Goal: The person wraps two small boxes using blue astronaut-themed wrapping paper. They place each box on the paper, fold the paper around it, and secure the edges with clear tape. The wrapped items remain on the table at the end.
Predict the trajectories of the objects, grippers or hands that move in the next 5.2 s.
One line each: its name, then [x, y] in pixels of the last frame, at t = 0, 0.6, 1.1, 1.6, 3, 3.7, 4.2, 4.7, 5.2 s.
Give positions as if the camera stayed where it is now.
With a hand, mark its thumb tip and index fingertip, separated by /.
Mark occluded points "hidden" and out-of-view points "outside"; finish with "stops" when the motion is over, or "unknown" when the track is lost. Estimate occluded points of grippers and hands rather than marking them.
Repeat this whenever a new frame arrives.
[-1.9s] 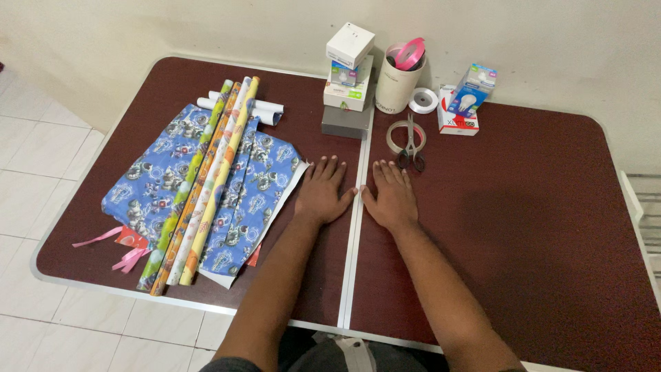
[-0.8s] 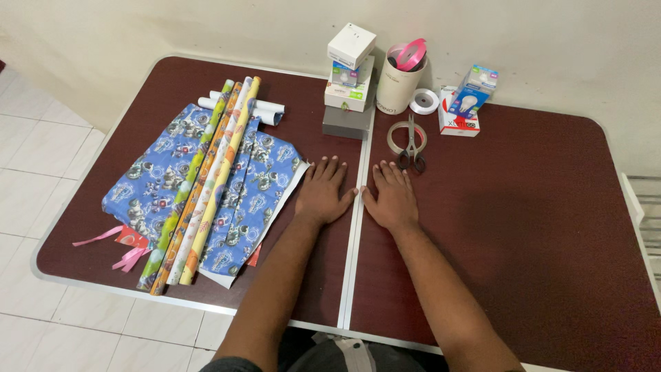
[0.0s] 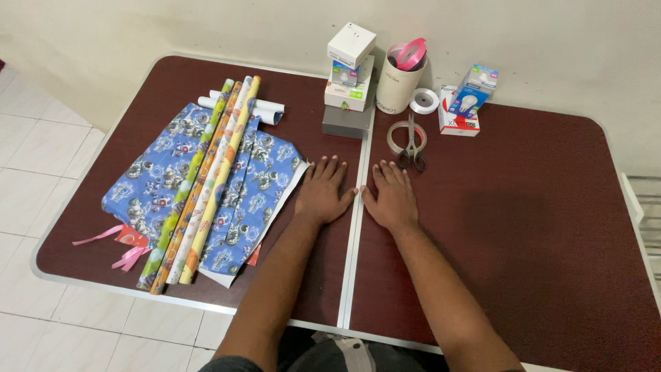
bunch of wrapping paper rolls: [203, 181] [203, 181] [212, 174] [213, 175] [126, 179] [116, 187] stops
left hand: [355, 189]/[343, 162] [337, 189]/[333, 173] [237, 186]/[207, 158] [224, 190]/[204, 166] [151, 183]/[123, 166] [175, 175]/[136, 143] [261, 163]/[238, 126] [294, 118]/[274, 85] [302, 117]/[285, 88]
right hand: [364, 187]/[378, 165] [369, 186]/[379, 163] [303, 189]/[307, 167] [262, 208]/[261, 184] [220, 201]/[220, 178] [224, 200]/[224, 174] [301, 146]/[309, 124] [340, 89]/[347, 55] [342, 72]/[343, 40]

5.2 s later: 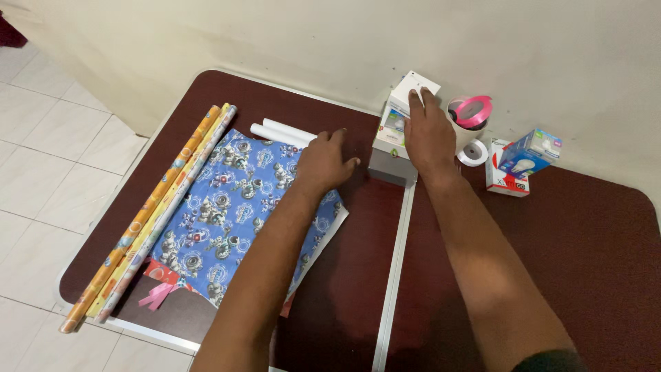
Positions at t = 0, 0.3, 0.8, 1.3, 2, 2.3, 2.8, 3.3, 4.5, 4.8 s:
small white box: [413, 93] [410, 112] [395, 218] [409, 256] [402, 260] [396, 261] [408, 272] [408, 272] [428, 249] [503, 275]
small blue astronaut paper sheet: [323, 220] [323, 220] [323, 220] [323, 220] [323, 220] [316, 234] [293, 205] [287, 204] [316, 190] [386, 236]
large blue astronaut paper sheet: [229, 212] [229, 212] [229, 212] [229, 212] [229, 212] [229, 212] [234, 215] [229, 213] [246, 206] [246, 206]
left hand: [357, 163]/[341, 129] [360, 170]/[345, 140] [377, 212]/[375, 204] [377, 246]/[371, 235] [348, 250]/[332, 219] [330, 283]/[294, 223] [285, 225]/[286, 223] [286, 222]/[282, 221] [292, 206]/[292, 201] [347, 215]/[351, 215]
right hand: [406, 121]/[414, 91] [408, 143]/[413, 113] [394, 243]/[392, 222] [412, 270]/[408, 247] [398, 259]/[411, 243] [382, 249]/[400, 241] [352, 261]/[362, 250] [327, 285]/[324, 263] [409, 249]/[440, 217] [475, 271]/[521, 239]

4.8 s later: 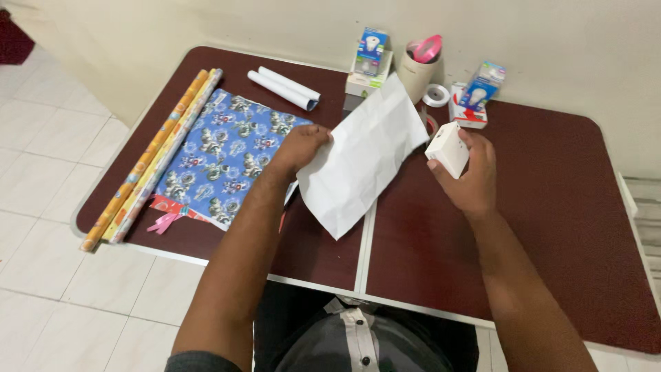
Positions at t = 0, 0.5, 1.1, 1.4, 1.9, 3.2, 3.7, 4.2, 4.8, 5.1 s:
small white box: [448, 150] [403, 202] [405, 190] [398, 184] [398, 183] hidden hidden hidden hidden hidden
small blue astronaut paper sheet: [362, 155] [393, 197] [390, 188] [390, 186] [390, 186] [374, 182] stops
left hand: [327, 137]/[331, 140] [363, 165]/[366, 157] [368, 195]/[364, 171] [369, 192]/[365, 172] [380, 197]/[363, 171] [354, 187]/[355, 167] [371, 196]/[359, 171] [379, 195]/[359, 172] [378, 193]/[363, 170] [374, 192]/[362, 173]
right hand: [432, 164]/[464, 131] [391, 224]/[402, 186] [404, 213]/[396, 179] [390, 204]/[389, 173] [444, 182]/[474, 172] [386, 191]/[387, 168] [381, 188]/[407, 157] stops

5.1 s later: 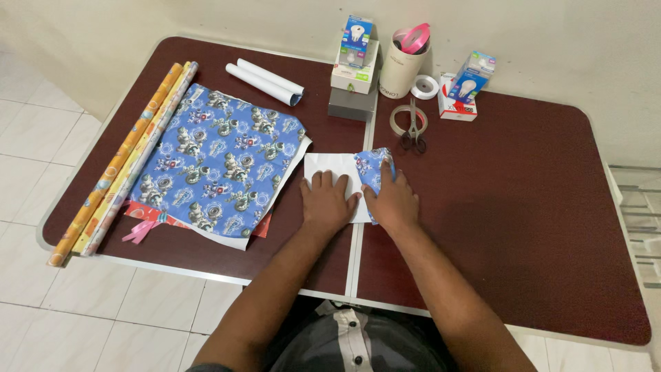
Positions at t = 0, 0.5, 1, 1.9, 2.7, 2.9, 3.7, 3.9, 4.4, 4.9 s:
small white box: hidden hidden hidden [415, 168] [465, 150] [462, 136] [468, 151] stops
small blue astronaut paper sheet: [354, 185] [352, 185] [354, 184] [371, 185] [367, 176] stops
blue light bulb box: [471, 77] [471, 77] [471, 77] [471, 77] [471, 77] [471, 77] [470, 65] [472, 74] [497, 109] [500, 116]
left hand: [357, 197]/[344, 178] [358, 197]/[349, 171] [354, 199]/[360, 173] [357, 199]/[359, 170] [385, 198]/[354, 158] stops
right hand: [363, 188]/[388, 160] [362, 187]/[398, 164] [364, 186]/[396, 169] [422, 170]/[420, 145] [447, 163]/[479, 153] [446, 138]/[479, 130] [449, 80]/[508, 66] [460, 87]/[495, 67] [483, 118]/[518, 105] [439, 110]/[456, 99]

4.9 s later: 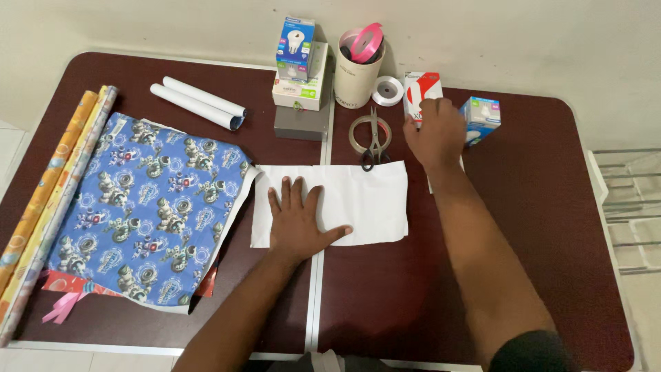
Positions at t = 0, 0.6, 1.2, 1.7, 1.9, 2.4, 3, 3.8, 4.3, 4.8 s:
red and white box: [422, 97] [426, 99] [360, 207] [362, 208] [362, 207] [358, 205] [356, 205] [345, 206] stops
left hand: [349, 231]/[315, 187] [351, 231]/[317, 186] [332, 213]/[318, 185] [333, 211]/[317, 185] [334, 211]/[321, 186] [345, 220]/[325, 186] [345, 236]/[337, 193] [335, 227]/[332, 191] [340, 233]/[336, 195] [335, 226]/[314, 183]
right hand: [409, 119]/[427, 104] [411, 114]/[446, 100] [350, 244]/[378, 213] [340, 249]/[379, 213] [338, 248]/[377, 214] [394, 216]/[417, 202] [373, 216]/[382, 220] [366, 222]/[365, 204] [368, 211]/[380, 203] [369, 217]/[376, 197]

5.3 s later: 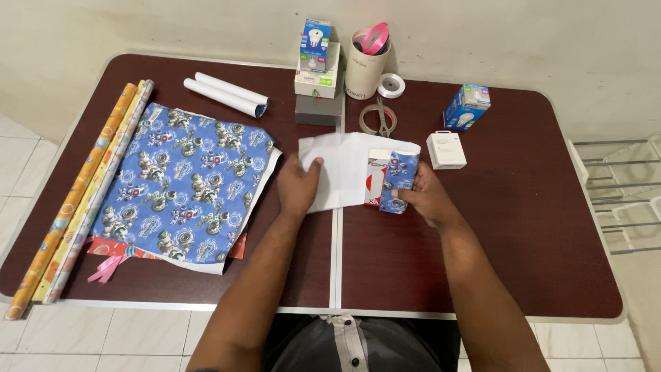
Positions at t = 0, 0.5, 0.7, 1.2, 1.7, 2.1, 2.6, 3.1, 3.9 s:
small blue astronaut paper sheet: [356, 172] [389, 165] [390, 165] [362, 180] [351, 189] [348, 187] [347, 186] [368, 186] [377, 187]
red and white box: [379, 178] [386, 167] [389, 161] [365, 181] [364, 191] [362, 191] [364, 190] [365, 196] hidden
left hand: [321, 159]/[303, 152] [350, 181]/[353, 172] [356, 183]/[357, 179] [323, 154]/[329, 167] [302, 159]/[302, 173] [308, 158]/[301, 173] [309, 156]/[306, 170] [335, 174]/[344, 179] [366, 207]/[366, 196]
right hand: [393, 190]/[397, 166] [397, 178]/[410, 155] [395, 179]/[410, 156] [384, 191]/[395, 164] [378, 197]/[392, 167] [352, 205]/[380, 169] [356, 202]/[381, 170] [388, 194]/[379, 173] [395, 206]/[394, 182]

